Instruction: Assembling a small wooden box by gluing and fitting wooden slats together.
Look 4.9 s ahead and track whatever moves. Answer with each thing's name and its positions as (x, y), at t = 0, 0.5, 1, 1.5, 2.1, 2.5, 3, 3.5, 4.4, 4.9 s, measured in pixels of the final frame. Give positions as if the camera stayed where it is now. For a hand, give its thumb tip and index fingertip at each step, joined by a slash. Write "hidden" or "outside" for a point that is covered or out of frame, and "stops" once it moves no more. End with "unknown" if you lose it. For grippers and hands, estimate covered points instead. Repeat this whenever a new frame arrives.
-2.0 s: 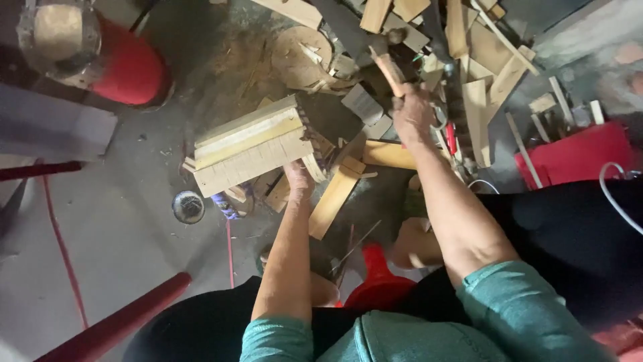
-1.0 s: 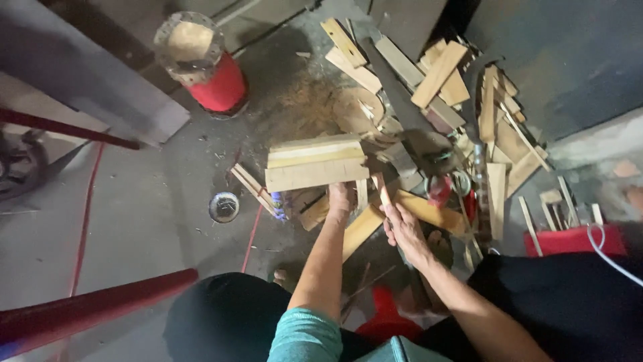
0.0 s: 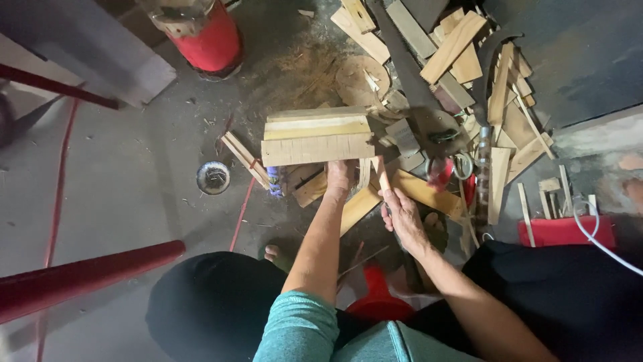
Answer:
left hand: (356, 152)/(353, 158) (354, 158)/(353, 159) (344, 162)/(343, 165) (352, 154)/(353, 160) (354, 154)/(353, 156) (355, 156)/(354, 157) stops

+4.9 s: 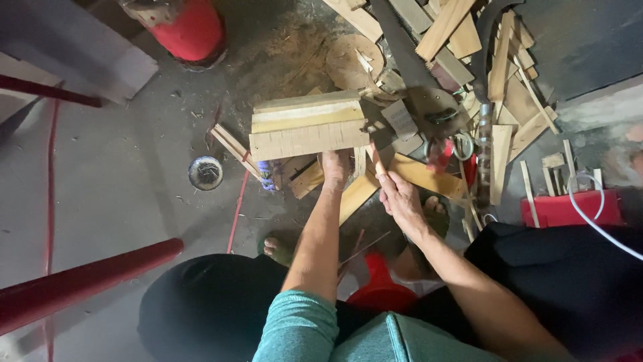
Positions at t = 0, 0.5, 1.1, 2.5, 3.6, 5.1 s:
right hand: (381, 176)/(373, 183) (382, 178)/(375, 183) (385, 177)/(376, 182) (386, 177)/(377, 189) (385, 172)/(378, 194) (383, 175)/(380, 201)

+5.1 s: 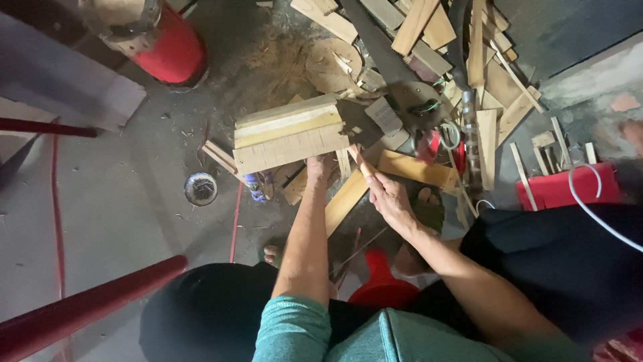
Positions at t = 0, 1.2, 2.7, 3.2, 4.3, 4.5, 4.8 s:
curved wooden slat box with hoops: (290, 137) (290, 135) (284, 135) (293, 131) (285, 135) (281, 134) (270, 136)
claw hammer: (371, 177) (377, 170) (382, 163) (377, 166) stops
left hand: (329, 153)/(329, 152) (338, 154)/(335, 145) (350, 141)/(345, 136) (349, 125)/(345, 123) (342, 137)/(339, 131) (338, 140)/(336, 134) (328, 148)/(327, 143)
right hand: (366, 172)/(367, 198) (373, 168)/(374, 192) (382, 156)/(371, 166) (376, 161)/(370, 181) (375, 160)/(369, 175) stops

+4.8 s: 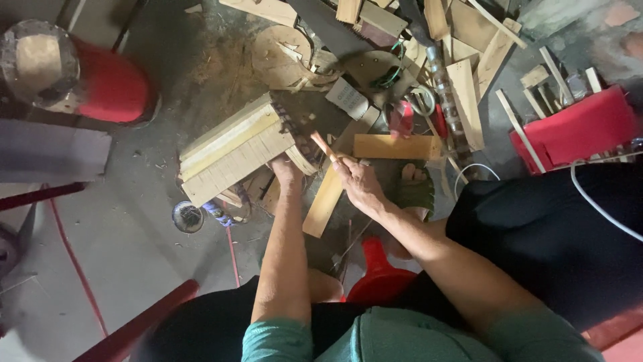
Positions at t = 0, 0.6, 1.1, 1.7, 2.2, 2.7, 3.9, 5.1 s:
curved wooden slat box with hoops: (237, 151) (259, 144) (269, 136) (260, 118) (271, 131) (269, 132) (266, 132) (254, 146)
claw hammer: (338, 163) (324, 176) (312, 180) (317, 171) (325, 168) (322, 180) (314, 182) (360, 129)
left hand: (300, 146)/(298, 141) (300, 145)/(307, 152) (311, 140)/(307, 144) (311, 136)/(304, 137) (310, 144)/(309, 144) (308, 146)/(308, 147) (310, 145)/(311, 142) (300, 146)/(301, 143)
right hand: (333, 160)/(334, 174) (334, 171)/(331, 177) (331, 168)/(331, 181) (334, 159)/(335, 165) (340, 156)/(340, 164) (335, 166)/(345, 188) (331, 170)/(342, 189) (362, 131)/(369, 126)

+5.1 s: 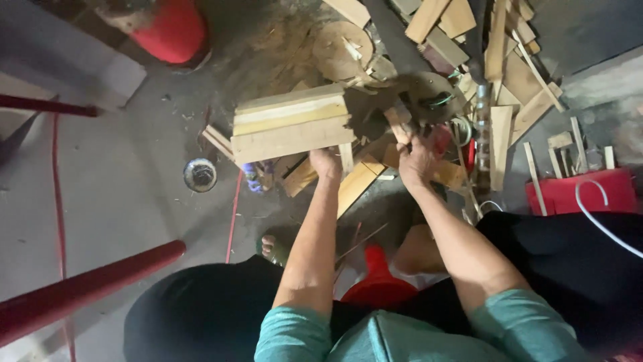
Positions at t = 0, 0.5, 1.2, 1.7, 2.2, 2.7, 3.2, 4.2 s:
curved wooden slat box with hoops: (292, 127) (283, 124) (279, 104) (268, 128) (279, 98) (277, 106) (278, 102) (291, 110)
left hand: (336, 140)/(337, 137) (333, 134)/(334, 129) (329, 136)/(327, 135) (335, 142)/(328, 134) (334, 138)/(323, 125) (340, 132)/(329, 124) (339, 132)/(325, 120) (280, 149)/(267, 150)
right hand: (401, 143)/(408, 140) (340, 145)/(345, 132) (330, 145)/(337, 139) (329, 146)/(334, 135) (337, 137)/(345, 127) (333, 141)/(341, 126) (333, 142)/(342, 134) (342, 140)/(344, 135)

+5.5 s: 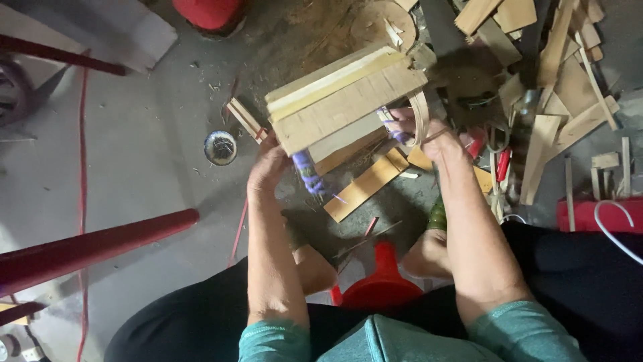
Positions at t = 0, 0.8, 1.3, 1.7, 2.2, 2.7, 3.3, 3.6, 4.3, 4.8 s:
curved wooden slat box with hoops: (347, 105) (266, 62) (275, 68) (303, 92) (294, 115) (299, 122) (297, 110) (297, 118) (315, 126) (322, 114)
left hand: (293, 134)/(293, 122) (312, 125)/(302, 126) (342, 132)/(342, 129) (257, 112)/(276, 101) (279, 132)/(302, 126) (272, 153)/(289, 153) (317, 148)/(327, 153) (326, 155)/(335, 162) (375, 158)/(381, 161) (384, 168)/(376, 154)
right hand: (392, 121)/(396, 110) (323, 149)/(328, 133) (345, 114)/(346, 119) (360, 115)/(359, 101) (363, 107)/(370, 96) (368, 107)/(371, 102) (362, 95)/(366, 94) (358, 94)/(363, 93) (359, 97)/(365, 95) (369, 110)/(371, 113)

